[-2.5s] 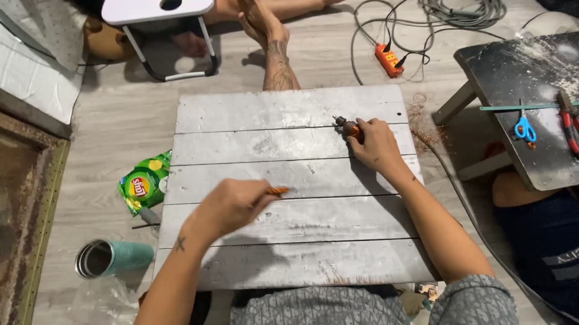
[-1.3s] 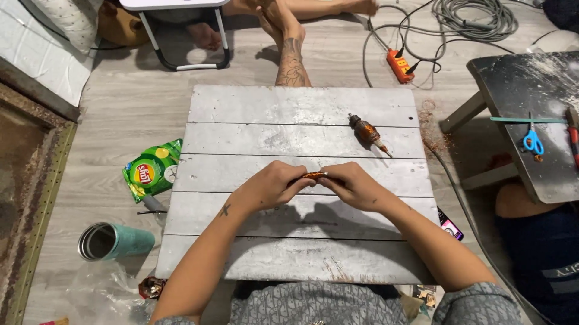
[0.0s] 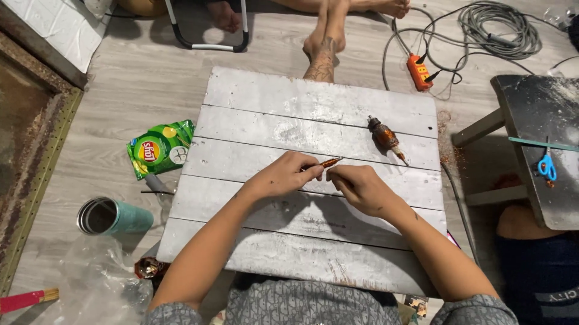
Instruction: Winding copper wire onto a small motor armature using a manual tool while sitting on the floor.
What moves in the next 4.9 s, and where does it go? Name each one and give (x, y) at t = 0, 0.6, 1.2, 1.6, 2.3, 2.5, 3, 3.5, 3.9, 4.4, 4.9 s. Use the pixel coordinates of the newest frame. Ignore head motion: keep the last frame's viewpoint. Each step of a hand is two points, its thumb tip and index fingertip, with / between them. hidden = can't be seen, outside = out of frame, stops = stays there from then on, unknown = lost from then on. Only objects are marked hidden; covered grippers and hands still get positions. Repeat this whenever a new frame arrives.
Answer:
thin rod wrapped in copper wire: (327, 163) (320, 175) (333, 200) (327, 166) (326, 162) (331, 203) (310, 167) (312, 161) (320, 169) (326, 198) (334, 196)
left hand: (320, 168)/(315, 182) (314, 180)/(310, 191) (322, 198)/(319, 214) (316, 170)/(316, 184) (316, 168)/(315, 184) (320, 202)/(314, 217) (297, 168)/(303, 180) (302, 165)/(301, 181) (310, 173)/(305, 187) (319, 199)/(311, 213) (321, 196)/(316, 212)
right hand: (337, 176)/(331, 180) (333, 170)/(328, 176) (338, 173)/(332, 176) (337, 186)/(333, 189) (334, 182)/(330, 187) (339, 175)/(333, 177) (324, 182)/(320, 186) (323, 183)/(322, 188) (333, 180)/(330, 185) (337, 169)/(331, 174) (337, 173)/(326, 175)

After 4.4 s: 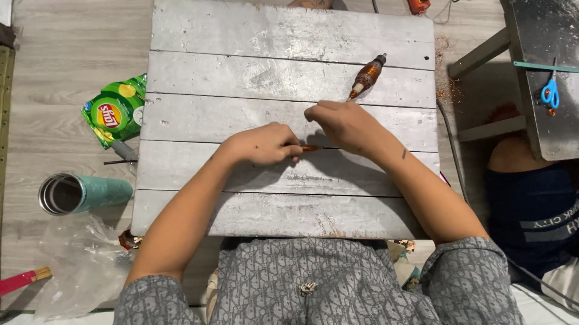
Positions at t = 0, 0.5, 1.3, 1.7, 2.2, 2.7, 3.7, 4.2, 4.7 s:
motor armature with copper windings: (367, 76) (367, 76) (367, 76) (367, 76) (367, 76) (367, 76) (354, 56) (347, 54) (353, 51)
thin rod wrapped in copper wire: (308, 148) (315, 145) (312, 155) (305, 101) (297, 128) (314, 149) (311, 116) (319, 130) (315, 123)
left hand: (299, 150)/(292, 166) (300, 147)/(297, 165) (304, 155)/(295, 171) (294, 108)/(298, 127) (289, 131)/(287, 148) (305, 150)/(292, 167) (307, 121)/(299, 135) (313, 134)/(301, 146) (311, 130)/(299, 140)
right hand: (316, 113)/(310, 119) (317, 117)/(304, 121) (320, 117)/(312, 125) (317, 127)/(310, 131) (312, 134)/(309, 135) (316, 122)/(308, 129) (374, 65)/(347, 39) (364, 61)/(352, 43) (356, 68)/(363, 32)

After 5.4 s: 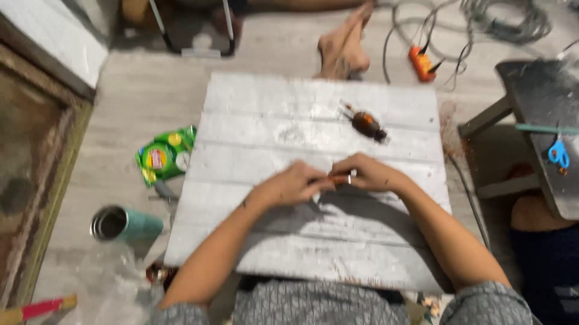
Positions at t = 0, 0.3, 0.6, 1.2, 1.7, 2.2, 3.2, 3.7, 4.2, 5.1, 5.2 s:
thin rod wrapped in copper wire: (337, 181) (330, 193) (320, 173) (322, 163) (339, 185) (330, 171) (340, 177) (336, 155) (340, 143) (343, 144) (345, 147)
left hand: (328, 186)/(319, 192) (330, 198)/(314, 204) (318, 175)/(310, 182) (321, 168)/(310, 180) (326, 189)/(324, 199) (328, 175)/(318, 181) (332, 181)/(324, 178) (325, 165)/(320, 163) (341, 141)/(327, 160) (343, 150)/(327, 152) (346, 150)/(331, 154)
right hand: (335, 180)/(329, 181) (332, 180)/(331, 180) (332, 185)/(332, 178) (331, 176)/(326, 173) (340, 170)/(335, 170) (338, 171)/(338, 168) (344, 162)/(344, 159) (346, 161)/(344, 158) (351, 157)/(343, 150) (361, 131)/(357, 110) (358, 137)/(357, 115)

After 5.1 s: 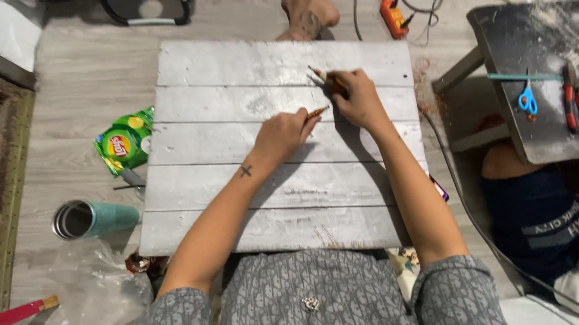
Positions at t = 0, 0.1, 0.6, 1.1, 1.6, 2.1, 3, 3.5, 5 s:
motor armature with copper windings: (336, 85) (332, 91) (345, 95) (353, 89) (354, 88) (351, 88) (356, 83) (342, 90) (343, 85)
thin rod wrapped in copper wire: (315, 114) (317, 117) (321, 127) (323, 129) (328, 136) (293, 129) (276, 99) (285, 119) (296, 145)
left hand: (316, 120)/(300, 125) (319, 121)/(303, 126) (321, 133)/(306, 134) (322, 135)/(307, 135) (326, 140)/(310, 138) (296, 136)/(280, 139) (280, 105)/(259, 118) (289, 126)/(273, 133) (293, 151)/(286, 163)
right hand: (335, 98)/(329, 75) (331, 105)/(329, 81) (342, 105)/(335, 85) (361, 101)/(346, 83) (356, 103)/(348, 80) (366, 96)/(352, 78) (366, 99)/(361, 72) (366, 102)/(360, 64) (312, 144)/(300, 145)

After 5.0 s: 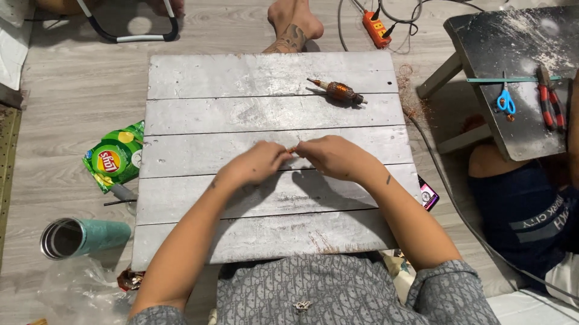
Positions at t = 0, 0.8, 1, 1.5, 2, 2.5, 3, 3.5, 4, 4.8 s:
thin rod wrapped in copper wire: (291, 151) (293, 145) (306, 165) (309, 141) (283, 128) (288, 149) (296, 151) (275, 148) (285, 176) (282, 163)
left hand: (288, 157)/(282, 169) (290, 148)/(286, 165) (302, 168)/(292, 185) (304, 143)/(300, 165) (284, 133)/(281, 148) (284, 153)/(277, 169) (296, 158)/(288, 176) (269, 154)/(265, 166) (281, 182)/(274, 192) (275, 168)/(278, 177)
right hand: (307, 150)/(295, 151) (303, 151)/(302, 154) (313, 139)/(310, 145) (311, 135)/(307, 141) (295, 139)/(297, 145) (299, 138)/(301, 143) (294, 158)/(287, 159) (293, 160)/(288, 162) (293, 168)/(291, 175) (281, 152)/(281, 159)

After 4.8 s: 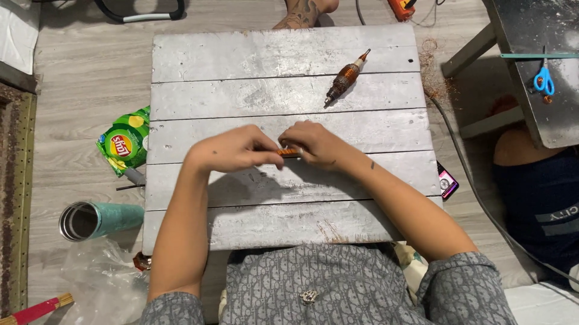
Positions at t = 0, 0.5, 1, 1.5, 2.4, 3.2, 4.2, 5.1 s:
thin rod wrapped in copper wire: (287, 153) (266, 130) (281, 137) (291, 168) (284, 129) (294, 152) (296, 116) (291, 134)
left hand: (279, 158)/(283, 166) (259, 136)/(254, 154) (279, 148)/(273, 158) (281, 169)/(272, 186) (279, 137)/(265, 152) (287, 158)/(288, 169) (291, 123)/(288, 138) (289, 139)/(287, 153)
right hand: (287, 140)/(287, 147) (283, 146)/(284, 152) (290, 144)/(287, 142) (294, 131)/(292, 139) (304, 143)/(292, 143) (309, 134)/(295, 136) (310, 134)/(304, 134) (300, 127)/(299, 128)

